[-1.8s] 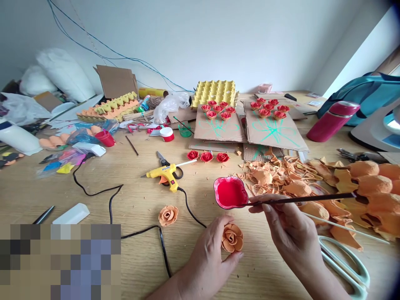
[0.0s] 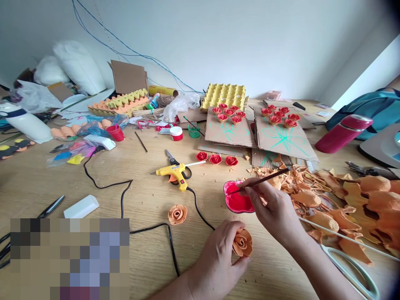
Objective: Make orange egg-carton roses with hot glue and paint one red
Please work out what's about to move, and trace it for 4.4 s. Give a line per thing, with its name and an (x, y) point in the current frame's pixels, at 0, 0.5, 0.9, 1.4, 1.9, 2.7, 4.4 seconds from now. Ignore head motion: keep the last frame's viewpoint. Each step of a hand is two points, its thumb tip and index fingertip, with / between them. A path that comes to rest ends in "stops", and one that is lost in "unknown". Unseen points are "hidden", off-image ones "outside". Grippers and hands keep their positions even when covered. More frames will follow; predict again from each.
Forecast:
long dark paintbrush: (259, 182) (259, 179) (267, 176) (267, 173) (262, 177) (272, 174) (318, 237)
right hand: (248, 189)/(244, 194) (251, 187)/(247, 190) (253, 185)/(248, 188) (256, 185)/(253, 189) (257, 186)/(255, 192) (258, 185)/(254, 187) (314, 242)/(305, 237)

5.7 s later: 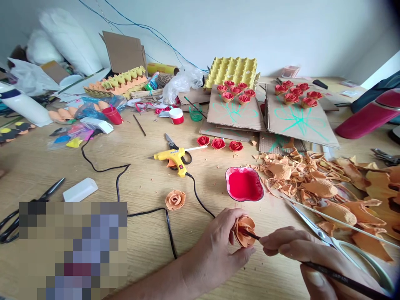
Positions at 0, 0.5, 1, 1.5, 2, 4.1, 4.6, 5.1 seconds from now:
long dark paintbrush: hidden hidden hidden (321, 262) (320, 272) hidden hidden (335, 273)

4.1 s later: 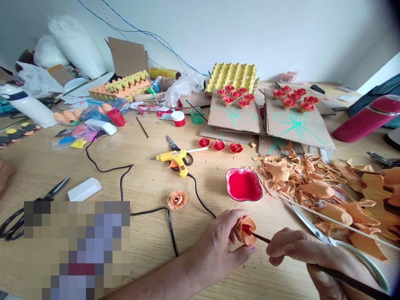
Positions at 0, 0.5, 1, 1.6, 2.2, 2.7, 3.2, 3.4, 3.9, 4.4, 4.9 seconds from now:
long dark paintbrush: hidden hidden (327, 264) (337, 215) (337, 215) (337, 220) (337, 234) (336, 255) (343, 244) (344, 239) (343, 240)
left hand: (251, 249)/(251, 220) (253, 249)/(251, 220) (253, 249)/(251, 222) (244, 246)/(247, 220) (242, 243)/(245, 217) (241, 241)/(245, 216) (244, 240)/(245, 213) (253, 245)/(245, 215) (263, 247)/(250, 217) (262, 247)/(251, 221) (260, 247)/(250, 221)

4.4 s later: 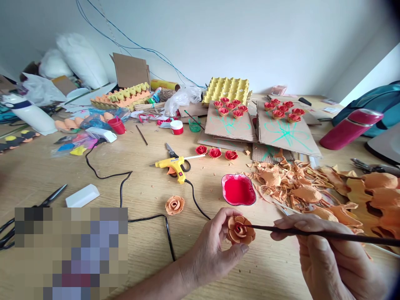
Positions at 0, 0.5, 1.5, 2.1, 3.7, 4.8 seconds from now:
orange egg-carton rose: (241, 231) (240, 230) (238, 228) (233, 230) (232, 229) (229, 228)
long dark paintbrush: (322, 234) (322, 236) (321, 254) (320, 263) (314, 285) (372, 253)
left hand: (255, 248)/(245, 224) (254, 248)/(244, 224) (251, 249)/(239, 217) (250, 249)/(233, 221) (245, 245)/(236, 222) (243, 248)/(235, 219)
right hand: (309, 235)/(296, 230) (304, 238)/(291, 230) (306, 254)/(294, 249) (307, 265)/(291, 255) (284, 286)/(275, 276) (317, 244)/(302, 233)

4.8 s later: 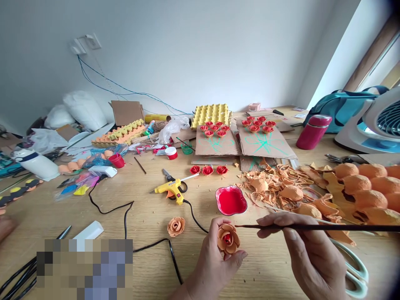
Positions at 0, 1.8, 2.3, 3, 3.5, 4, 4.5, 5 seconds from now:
long dark paintbrush: (317, 227) hidden hidden (275, 266) (278, 267) (281, 266) (301, 253) (305, 228)
left hand: (243, 256)/(232, 228) (240, 248)/(230, 228) (240, 250)/(231, 227) (240, 250)/(230, 227) (240, 250)/(231, 226) (239, 250)/(231, 228) (241, 251)/(231, 226) (241, 253)/(230, 221)

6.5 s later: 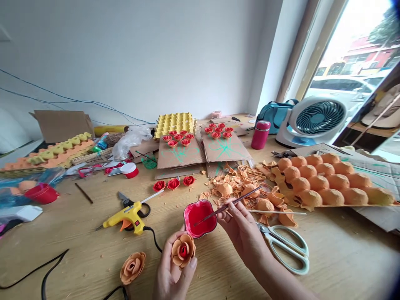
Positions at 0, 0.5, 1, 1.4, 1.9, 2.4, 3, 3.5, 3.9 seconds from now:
orange egg-carton rose: (183, 250) (180, 249) (204, 270) (213, 275) (214, 276) (213, 270) (208, 266) stops
long dark paintbrush: (229, 205) (230, 207) (254, 198) (247, 205) (241, 210) (241, 210) (264, 203) (255, 209) (259, 207)
left hand: (194, 250)/(185, 235) (189, 244)/(179, 235) (215, 279)/(202, 250) outside/(213, 255) outside/(216, 255) (225, 292)/(212, 251) (222, 288)/(210, 249) (219, 288)/(208, 250) (220, 287)/(211, 252)
right hand: (230, 204)/(228, 204) (235, 204)/(229, 206) (237, 207)/(233, 210) (230, 217)/(226, 220) (225, 222)/(220, 226) (226, 222)/(222, 227) (243, 216)/(235, 215) (241, 224)/(234, 222) (242, 224)/(236, 223)

